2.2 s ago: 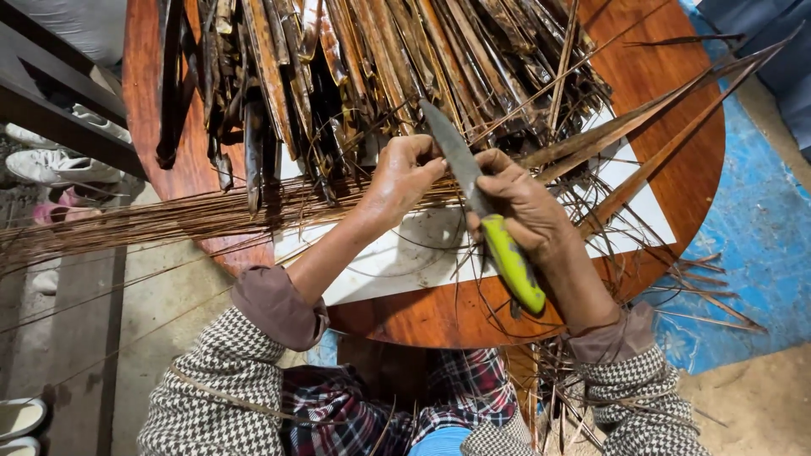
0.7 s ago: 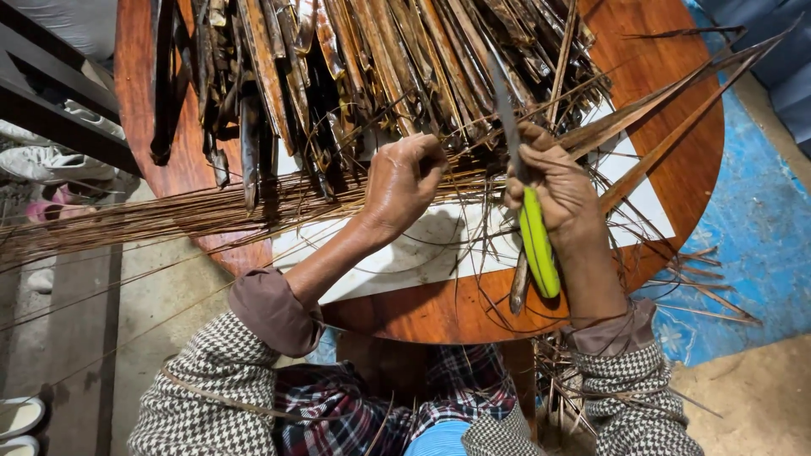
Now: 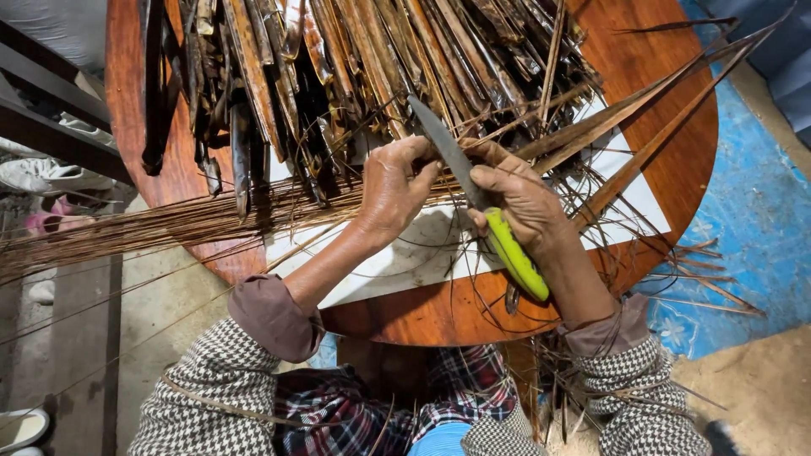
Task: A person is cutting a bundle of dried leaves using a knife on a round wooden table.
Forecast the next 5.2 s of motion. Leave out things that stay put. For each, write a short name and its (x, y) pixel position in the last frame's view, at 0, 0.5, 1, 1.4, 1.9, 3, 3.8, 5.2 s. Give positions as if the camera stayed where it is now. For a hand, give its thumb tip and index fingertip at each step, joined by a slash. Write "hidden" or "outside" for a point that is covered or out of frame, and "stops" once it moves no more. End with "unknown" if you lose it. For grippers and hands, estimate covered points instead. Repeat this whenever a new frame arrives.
green-handled knife: (483, 205) (499, 196) (508, 185) (488, 203) (513, 184) (499, 196) (488, 202) (495, 195)
thin dried leaf rib: (456, 152) (458, 156) (444, 159) (444, 158) (442, 165) (448, 157) (443, 156) (441, 158)
left hand: (440, 166)/(438, 164) (444, 171)/(443, 178) (426, 169)/(428, 170) (423, 171)/(424, 176) (425, 174)/(422, 181) (433, 167)/(433, 171) (428, 166)/(426, 167) (425, 170)/(426, 170)
right hand: (467, 174)/(466, 150) (484, 163)/(481, 141) (501, 149)/(505, 131) (474, 172)/(470, 150) (511, 151)/(507, 138) (489, 161)/(482, 143) (472, 167)/(468, 145) (488, 159)/(487, 139)

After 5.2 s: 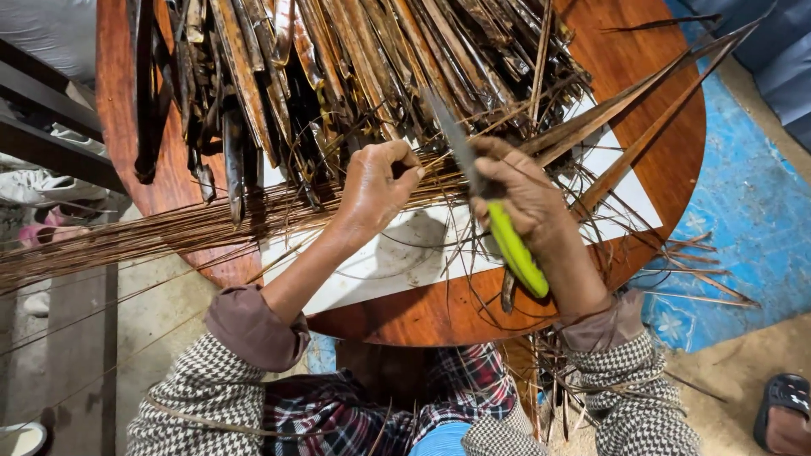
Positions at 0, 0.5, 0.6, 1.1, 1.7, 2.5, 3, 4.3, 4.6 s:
green-handled knife: (488, 198) (504, 188) (505, 188) (501, 186) (520, 176) (487, 206) (494, 198) (497, 195) (513, 182)
thin dried leaf rib: (433, 162) (433, 170) (434, 170) (432, 167) (437, 169) (443, 171) (444, 175) (444, 171) (438, 177)
left hand: (418, 174)/(419, 174) (414, 183)/(414, 182) (416, 185)/(414, 182) (411, 180)/(416, 182) (418, 183)/(421, 188) (424, 181)/(427, 186) (429, 184)/(429, 191) (436, 184)/(435, 187) (425, 191)/(426, 193)
right hand: (480, 163)/(478, 143) (493, 156)/(490, 139) (495, 156)/(493, 140) (498, 149)/(496, 135) (520, 145)/(518, 128) (470, 173)/(467, 155) (482, 164)/(478, 151) (484, 162)/(479, 145) (507, 150)/(510, 134)

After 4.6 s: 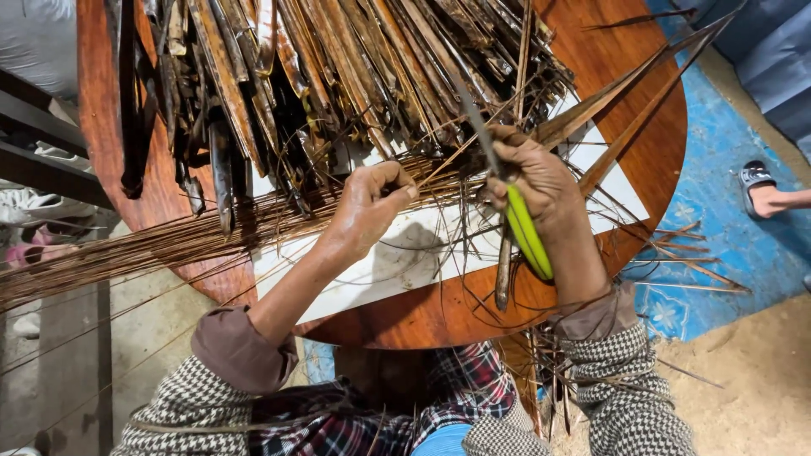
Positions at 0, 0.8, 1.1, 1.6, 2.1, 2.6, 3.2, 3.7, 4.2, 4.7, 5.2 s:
green-handled knife: (503, 180) (477, 194) (466, 205) (462, 205) (463, 205) (459, 208) (462, 207) (458, 209) (458, 213) (501, 188) (462, 203)
thin dried leaf rib: (428, 179) (434, 163) (431, 166) (430, 165) (442, 161) (436, 162) (438, 162) (434, 162) (437, 165) (437, 156) (431, 160)
left hand: (416, 193)/(417, 195) (416, 173)/(424, 182) (426, 178)/(430, 186) (415, 185)/(427, 189) (448, 182)/(448, 178) (422, 161)/(421, 181) (424, 160)/(424, 178) (419, 164)/(420, 194) (426, 167)/(423, 190) (416, 178)/(431, 171) (421, 168)/(428, 166)
right hand: (495, 149)/(497, 133) (466, 166)/(465, 129) (450, 179)/(444, 150) (449, 178)/(437, 151) (451, 177)/(447, 161) (539, 136)/(554, 109) (487, 178)/(486, 163) (657, 98)/(633, 90) (437, 196)/(446, 178) (491, 150)/(472, 132) (450, 183)/(442, 158)

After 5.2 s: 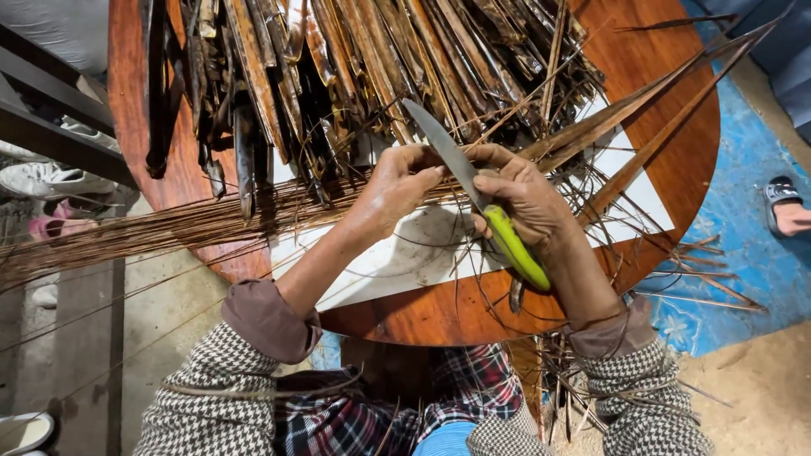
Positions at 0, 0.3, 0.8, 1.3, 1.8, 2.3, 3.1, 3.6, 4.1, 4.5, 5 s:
green-handled knife: (483, 201) (486, 200) (498, 198) (504, 191) (502, 194) (495, 200) (481, 210) (489, 207) (514, 190) (528, 178) (492, 202)
thin dried leaf rib: (454, 156) (445, 162) (447, 171) (444, 171) (462, 162) (461, 163) (445, 168) (450, 170) (444, 175) (438, 184) (462, 159)
left hand: (443, 164)/(451, 162) (431, 172)/(434, 176) (432, 179)/(432, 188) (428, 181)/(428, 184) (450, 174)/(451, 176) (452, 172)/(453, 174) (432, 185)/(441, 189) (437, 183)/(449, 178) (433, 186)/(437, 190) (425, 190)/(422, 207) (454, 169)/(457, 176)
right hand: (472, 180)/(465, 155) (474, 180)/(470, 152) (485, 176)/(474, 149) (495, 164)/(493, 141) (496, 169)/(492, 148) (487, 176)/(485, 150) (472, 185)/(464, 160) (479, 188)/(471, 162) (507, 165)/(501, 143) (527, 150)/(521, 129) (483, 176)/(478, 152)

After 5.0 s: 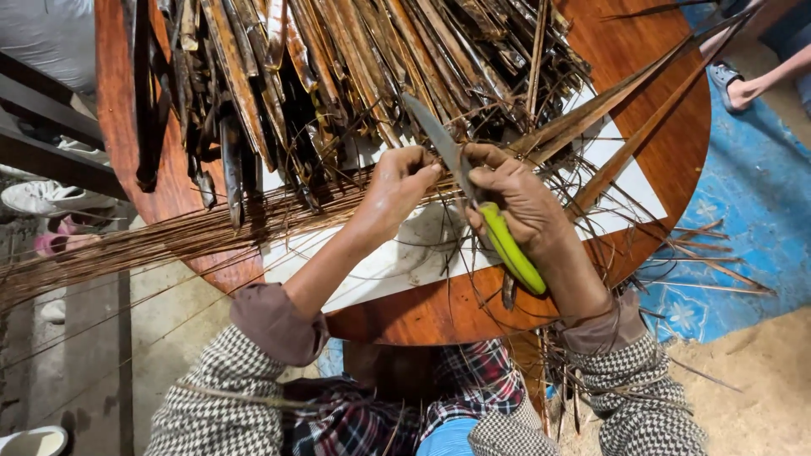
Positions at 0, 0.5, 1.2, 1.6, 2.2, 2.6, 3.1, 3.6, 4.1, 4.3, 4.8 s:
green-handled knife: (479, 200) (495, 193) (548, 155) (478, 206) (521, 172) (505, 189) (537, 157) (520, 172) (508, 182) (510, 176) (519, 173)
thin dried leaf rib: (446, 160) (444, 175) (424, 178) (437, 170) (425, 151) (448, 131) (432, 207) (393, 118) (390, 121) (391, 137) (412, 146)
left hand: (438, 170)/(442, 177) (432, 186)/(436, 188) (405, 189)/(409, 189) (432, 178)/(440, 180) (408, 166)/(408, 173) (438, 150)/(441, 149) (425, 212)/(415, 214) (368, 77)/(367, 79) (369, 113)/(373, 111) (402, 144)/(410, 163) (399, 159)/(404, 158)
right hand: (468, 175)/(463, 151) (485, 169)/(478, 149) (554, 132)/(556, 110) (467, 183)/(455, 151) (521, 146)/(513, 123) (500, 163)/(487, 133) (541, 137)/(540, 113) (519, 144)/(506, 131) (504, 153)/(496, 134) (509, 150)/(507, 135) (520, 145)/(515, 127)

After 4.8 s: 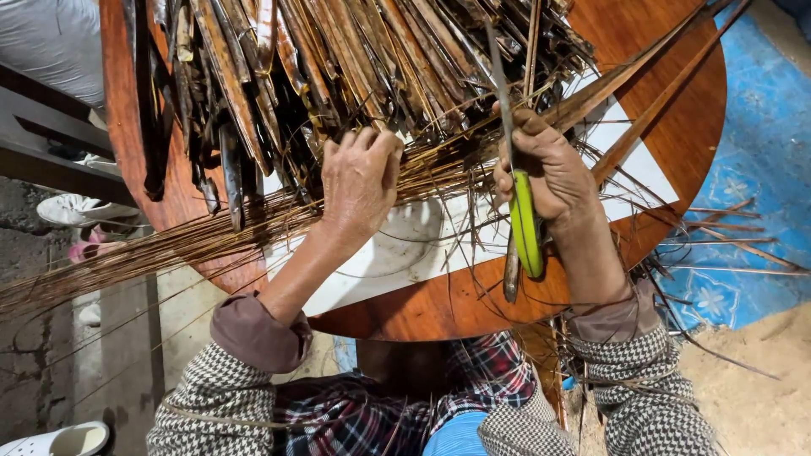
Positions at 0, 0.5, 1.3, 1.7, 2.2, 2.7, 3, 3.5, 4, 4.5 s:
green-handled knife: (513, 163) (503, 169) (490, 186) (474, 196) (467, 201) (510, 172) (513, 168) (529, 153) (461, 208) (500, 180)
thin dried leaf rib: (403, 142) (426, 161) (430, 165) (432, 156) (431, 161) (435, 169) stops
left hand: (392, 155)/(396, 154) (414, 174)/(415, 177) (413, 184)/(414, 184) (427, 171)/(428, 172) (429, 166)/(441, 160) (420, 178)/(422, 184) (412, 177)/(416, 181) (413, 179)/(415, 183) (411, 177)/(419, 179) (419, 178)/(420, 177)
right hand: (513, 135)/(506, 116) (502, 141)/(502, 115) (482, 160)/(477, 138) (466, 172)/(461, 146) (458, 177)/(448, 151) (503, 144)/(502, 122) (507, 142)/(505, 123) (528, 126)/(535, 110) (451, 187)/(445, 161) (492, 153)/(487, 131)

